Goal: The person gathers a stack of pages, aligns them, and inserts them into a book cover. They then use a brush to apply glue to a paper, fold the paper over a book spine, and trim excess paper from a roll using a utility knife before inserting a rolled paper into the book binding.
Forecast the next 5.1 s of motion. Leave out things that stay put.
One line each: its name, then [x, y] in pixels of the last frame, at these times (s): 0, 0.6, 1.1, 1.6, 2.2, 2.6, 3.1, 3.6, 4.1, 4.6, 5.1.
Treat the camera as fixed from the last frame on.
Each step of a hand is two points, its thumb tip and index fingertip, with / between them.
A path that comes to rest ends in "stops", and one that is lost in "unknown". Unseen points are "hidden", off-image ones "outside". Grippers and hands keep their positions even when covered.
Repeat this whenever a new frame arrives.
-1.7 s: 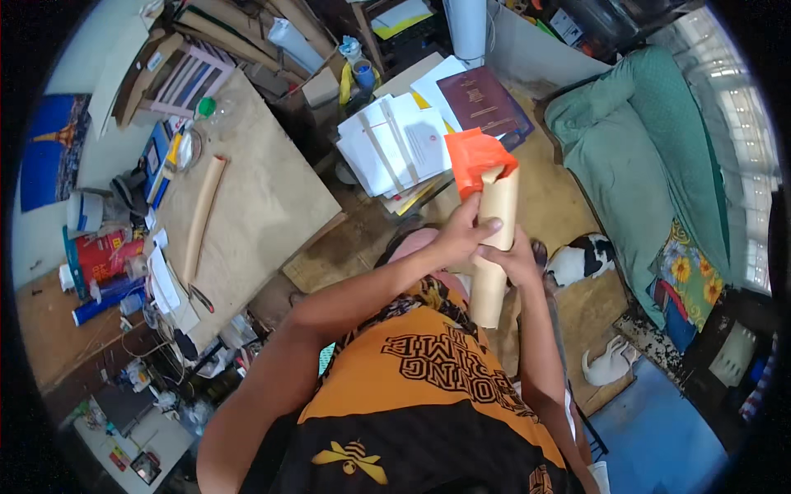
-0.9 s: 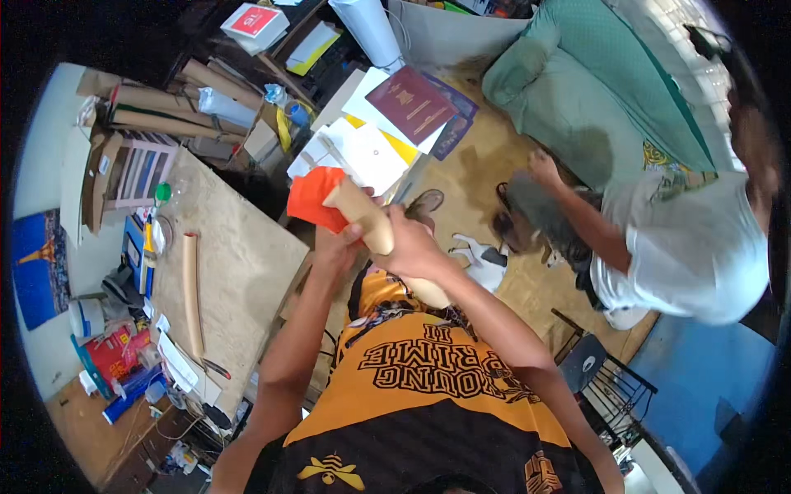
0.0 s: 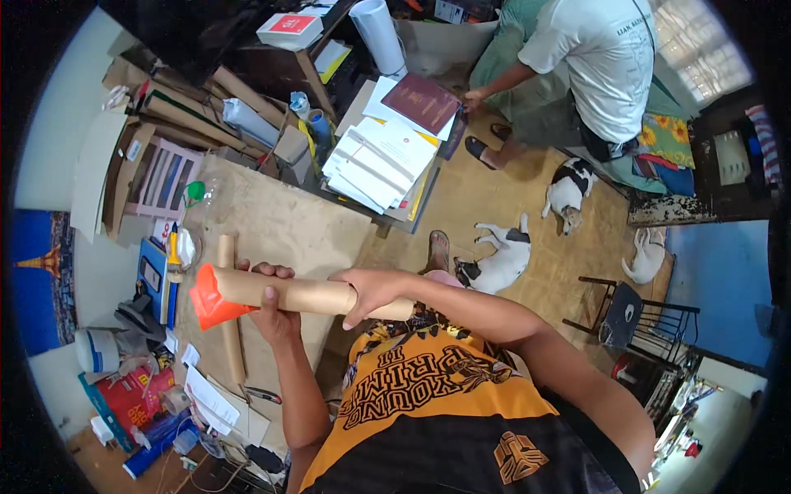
rolled orange sheet with brown paper backing: [309, 296] [274, 307] [284, 258] [298, 254] [297, 232] [308, 200] [321, 214] [319, 193] [330, 196] [306, 211] [322, 233]
left hand: [273, 285]/[247, 259] [219, 295]/[201, 268] [239, 247]/[232, 238] [231, 227]/[228, 196] [267, 199]/[256, 178] [284, 168]/[278, 147] [289, 178]/[284, 160] [296, 161]/[285, 155] [305, 163]/[296, 145] [241, 141]/[201, 119] [308, 170]/[305, 142]
right hand: [350, 324]/[330, 289] [333, 340]/[307, 308] [333, 263]/[328, 239] [359, 267]/[316, 284] [343, 274]/[325, 220] [345, 253]/[338, 211] [361, 252]/[341, 233] [354, 221]/[353, 181] [345, 239]/[342, 193] [331, 260]/[326, 231] [347, 245]/[331, 246]

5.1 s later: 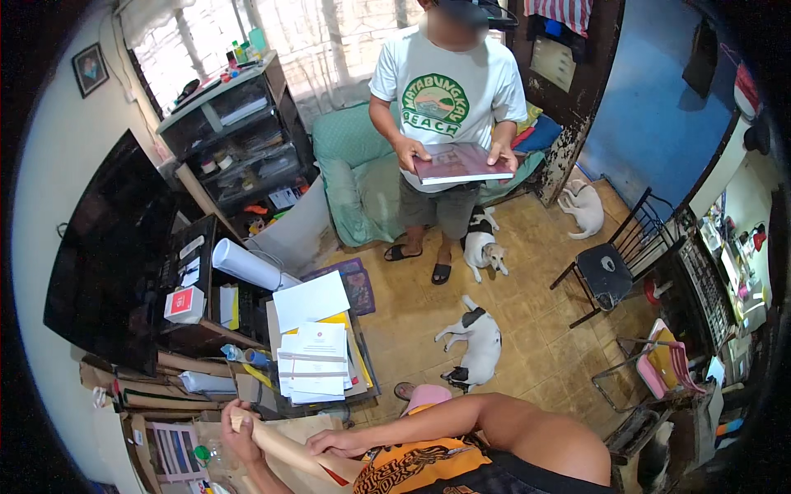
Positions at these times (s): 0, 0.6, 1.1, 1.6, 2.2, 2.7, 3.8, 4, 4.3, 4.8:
rolled orange sheet with brown paper backing: [287, 451] [312, 444] [297, 448] [317, 458] [318, 485] outside outside outside outside outside
left hand: [247, 419]/[234, 402] [294, 423]/[264, 401] [258, 418]/[241, 408] [294, 437]/[270, 428] [304, 479]/[282, 470] outside outside outside outside outside
right hand: [310, 449]/[302, 454] [308, 457]/[295, 443] [280, 449]/[276, 440] [309, 464]/[306, 463] outside/[318, 493] outside outside outside outside outside

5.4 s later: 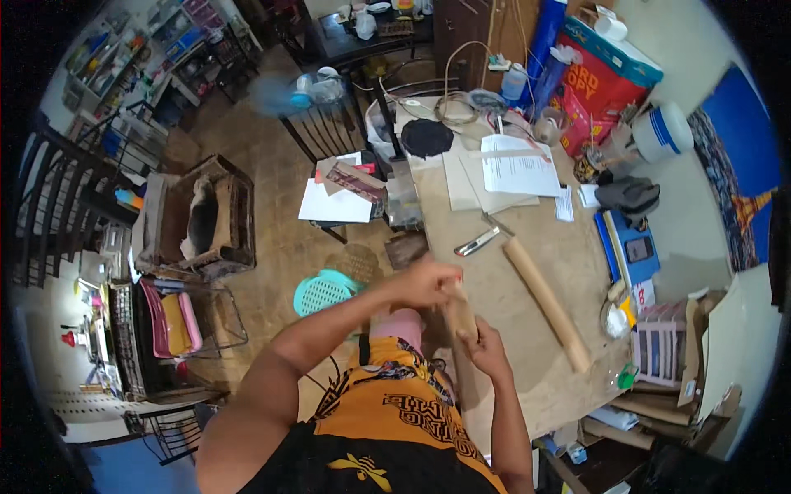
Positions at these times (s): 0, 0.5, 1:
rolled orange sheet with brown paper backing: [460, 312] [387, 42] [395, 86]
left hand: [451, 289]/[449, 276] [389, 28]/[382, 29] [390, 82]/[393, 78]
right hand: [462, 331]/[468, 313] [460, 231]/[461, 225] [424, 212]/[427, 206]

